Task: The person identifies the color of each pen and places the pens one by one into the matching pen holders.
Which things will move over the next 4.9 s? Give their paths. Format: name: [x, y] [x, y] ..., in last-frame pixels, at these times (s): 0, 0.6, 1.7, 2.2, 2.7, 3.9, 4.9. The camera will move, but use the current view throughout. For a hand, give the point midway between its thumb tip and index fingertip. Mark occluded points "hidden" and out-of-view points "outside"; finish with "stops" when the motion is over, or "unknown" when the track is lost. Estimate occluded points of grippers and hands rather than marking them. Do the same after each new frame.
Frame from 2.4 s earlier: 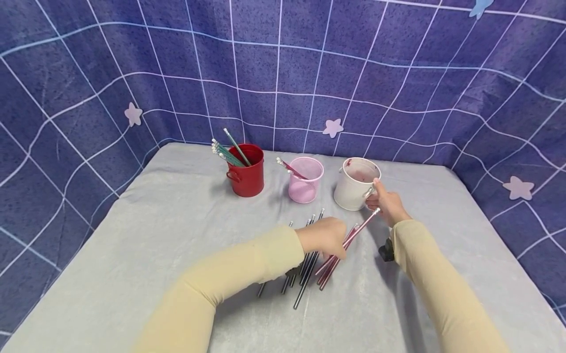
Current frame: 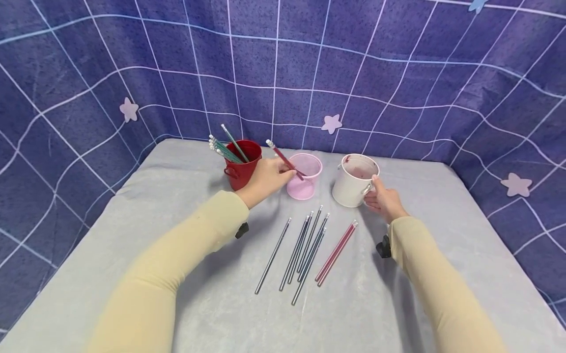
red pencil: [286, 161] [285, 165] [294, 168] [296, 169] hidden hidden hidden
left hand: [289, 171] [288, 169] [293, 172] [292, 173] [289, 182] [334, 250] [332, 257]

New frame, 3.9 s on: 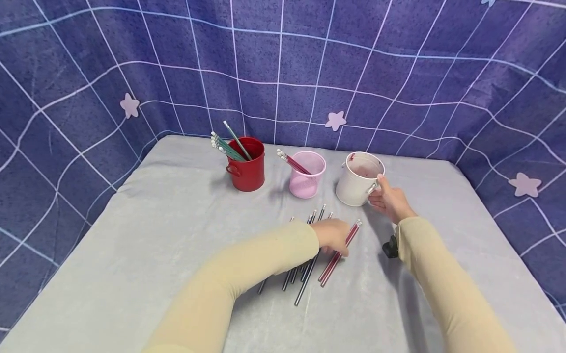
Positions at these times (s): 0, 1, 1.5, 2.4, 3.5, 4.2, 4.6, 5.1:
red pencil: [339, 252] [340, 254] [338, 257] [346, 217] [312, 129] [289, 134] [294, 142] [294, 147]
left hand: [338, 250] [336, 257] [330, 260] [331, 231] [308, 151] [290, 147] [294, 155] [295, 162]

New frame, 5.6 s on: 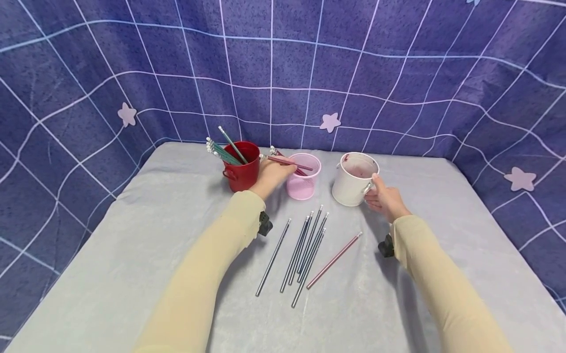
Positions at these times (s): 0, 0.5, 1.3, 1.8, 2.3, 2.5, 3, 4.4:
red pencil: [334, 261] [334, 261] [334, 261] [334, 261] [334, 261] [334, 261] [336, 263] [347, 182]
left hand: [287, 167] [287, 172] [285, 176] [312, 201] [333, 257] [330, 261] [330, 263] [340, 190]

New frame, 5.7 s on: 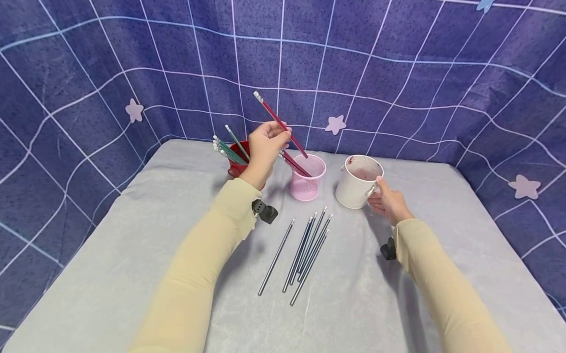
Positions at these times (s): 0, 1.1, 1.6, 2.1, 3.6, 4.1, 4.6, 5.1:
red pencil: [281, 125] [295, 158] [294, 162] hidden hidden hidden hidden hidden
left hand: [283, 129] [295, 162] [292, 169] [287, 181] [230, 170] [232, 168] stops
right hand: [368, 187] [369, 187] [369, 187] [369, 187] [372, 190] [342, 222] [323, 239] [318, 239]

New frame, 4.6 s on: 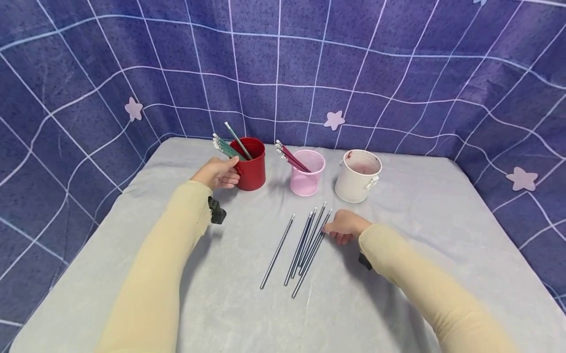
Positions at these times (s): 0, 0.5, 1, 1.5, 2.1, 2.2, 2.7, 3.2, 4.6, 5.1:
dark blue pencil: [310, 262] [310, 262] [314, 259] [325, 238] [345, 184] [349, 180] [366, 174] [380, 168] [396, 141] [389, 147]
right hand: [322, 234] [318, 234] [319, 232] [332, 212] [357, 169] [361, 164] [378, 156] [390, 152] [410, 128] [399, 132]

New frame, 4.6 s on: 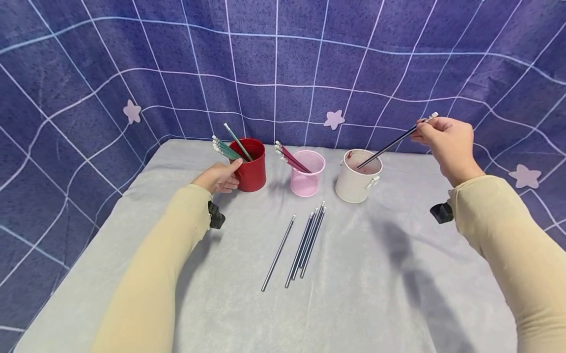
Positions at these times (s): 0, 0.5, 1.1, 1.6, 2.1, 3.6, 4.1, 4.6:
dark blue pencil: [396, 141] [390, 147] [381, 154] [370, 157] [365, 161] [380, 167] stops
right hand: [410, 128] [399, 132] [384, 141] [371, 147] [362, 156] [375, 174] [357, 208] [327, 225]

